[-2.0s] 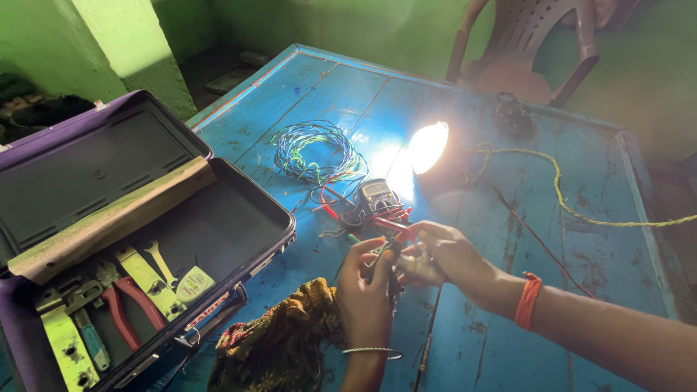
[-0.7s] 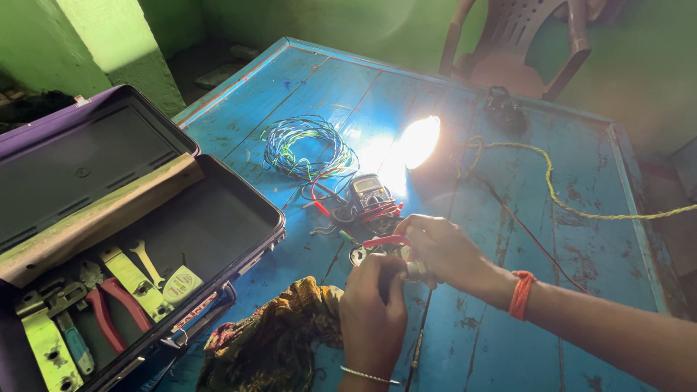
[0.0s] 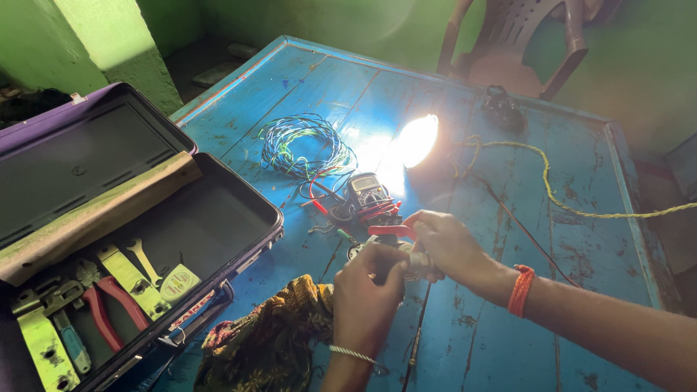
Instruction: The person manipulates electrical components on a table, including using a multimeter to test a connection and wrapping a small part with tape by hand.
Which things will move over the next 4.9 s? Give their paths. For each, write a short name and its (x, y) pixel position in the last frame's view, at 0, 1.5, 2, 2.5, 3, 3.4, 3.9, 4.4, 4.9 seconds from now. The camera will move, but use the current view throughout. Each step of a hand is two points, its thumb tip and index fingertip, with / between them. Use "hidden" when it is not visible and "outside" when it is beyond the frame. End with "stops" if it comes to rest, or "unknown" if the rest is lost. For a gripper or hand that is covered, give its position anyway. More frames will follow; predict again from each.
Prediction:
brass valve with red lever handle: (409, 253) (404, 250) (403, 246) (412, 244) (405, 249) (398, 247) (399, 243) (398, 250) (393, 260)
left hand: (398, 259)/(395, 252) (397, 262)/(394, 257) (396, 261)/(388, 247) (398, 267)/(393, 251) (392, 263)/(390, 255) (395, 260)/(388, 256) (389, 257)/(394, 255) (393, 243)/(385, 240) (383, 239)/(377, 240)
right hand: (417, 221)/(403, 230) (401, 208)/(393, 220) (405, 211)/(397, 219) (423, 216)/(408, 217) (411, 219)/(399, 222) (403, 221)/(396, 225) (404, 211)/(398, 213) (406, 231)/(397, 248) (402, 244)/(390, 260)

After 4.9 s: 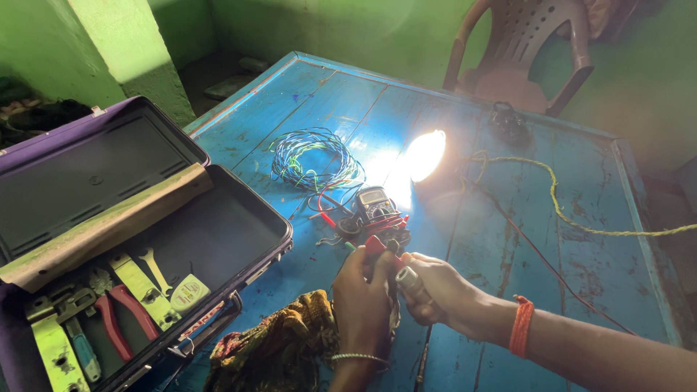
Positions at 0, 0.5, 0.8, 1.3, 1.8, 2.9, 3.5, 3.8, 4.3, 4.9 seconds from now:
brass valve with red lever handle: (401, 272) (399, 270) (382, 289) (392, 280) (399, 276) (408, 228) (385, 251) (403, 236) (392, 248) (376, 255)
left hand: (391, 252)/(385, 252) (398, 251)/(378, 250) (364, 232)/(355, 242) (375, 268)/(370, 251) (403, 266)/(396, 265) (376, 289)/(378, 285) (394, 258)/(386, 248) (404, 257)/(407, 241) (369, 269)/(363, 262) (368, 283)/(374, 263)
right hand: (409, 257)/(397, 273) (402, 257)/(400, 278) (389, 276)/(388, 299) (382, 288)/(385, 276) (393, 292)/(391, 270) (405, 241)/(406, 236) (402, 277)/(405, 250) (422, 260)/(398, 245) (402, 239)/(392, 240) (384, 252)/(372, 243)

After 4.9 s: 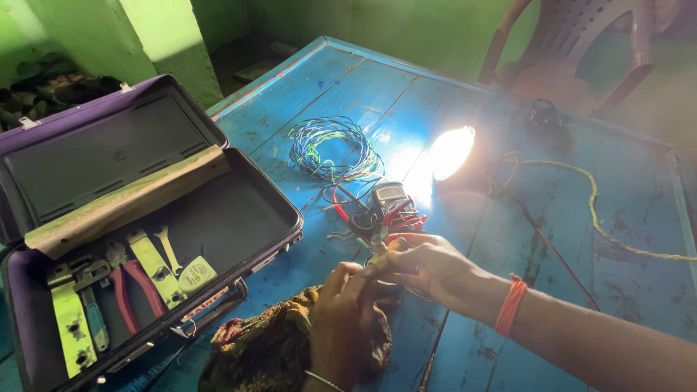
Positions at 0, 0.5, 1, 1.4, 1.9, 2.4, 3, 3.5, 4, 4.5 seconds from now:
brass valve with red lever handle: (382, 255) (379, 231) (375, 232) (382, 240) (391, 242) (376, 256) (383, 261) (376, 259) (388, 263) (391, 265)
left hand: (371, 284)/(379, 264) (359, 274)/(377, 226) (371, 268)/(372, 244) (372, 289)/(382, 246) (361, 282)/(367, 266) (370, 261)/(369, 264) (383, 265)/(371, 234) (360, 262)/(387, 275) (376, 257)/(369, 242) (376, 262)/(371, 259)
right hand: (392, 252)/(381, 241) (401, 227)/(385, 221) (383, 226)/(372, 220) (390, 225)/(381, 224) (392, 232)/(385, 228) (386, 257)/(372, 251) (386, 263)/(377, 267) (382, 268)/(365, 249) (388, 266)/(368, 205) (400, 271)/(365, 222)

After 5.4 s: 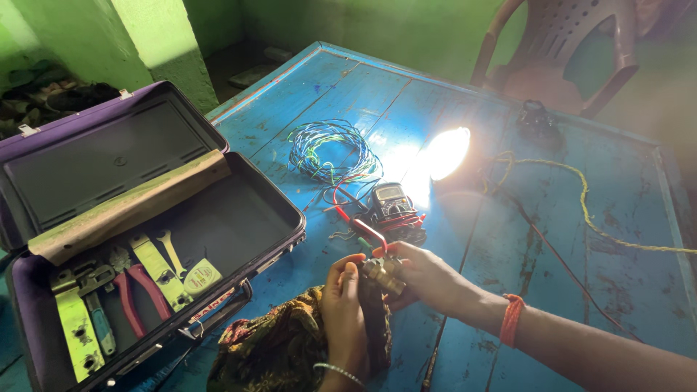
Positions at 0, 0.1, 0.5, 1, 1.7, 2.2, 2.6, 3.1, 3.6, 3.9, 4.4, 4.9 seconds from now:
brass valve with red lever handle: (382, 269) (377, 267) (371, 270) (379, 264) (387, 257) (393, 252) (394, 253) (353, 216) (235, 193) (190, 195) (189, 226) (184, 227)
left hand: (348, 266)/(360, 259) (337, 268)/(345, 255) (339, 258)/(363, 250) (382, 262)/(372, 269) (379, 260)/(361, 262) (386, 254)/(381, 272) (387, 265)/(379, 273) (373, 251)/(364, 250) (255, 206)/(254, 212) (200, 216)/(203, 208) (187, 233)/(187, 228) (170, 209)/(176, 218)
right hand: (389, 262)/(374, 257) (384, 265)/(378, 255) (370, 273)/(368, 258) (391, 278)/(390, 278) (403, 260)/(395, 248) (408, 229)/(396, 227) (407, 230)/(399, 240) (359, 212)/(344, 187) (228, 169)/(243, 177) (178, 200)/(197, 176) (184, 220)/(194, 211) (187, 227)/(190, 214)

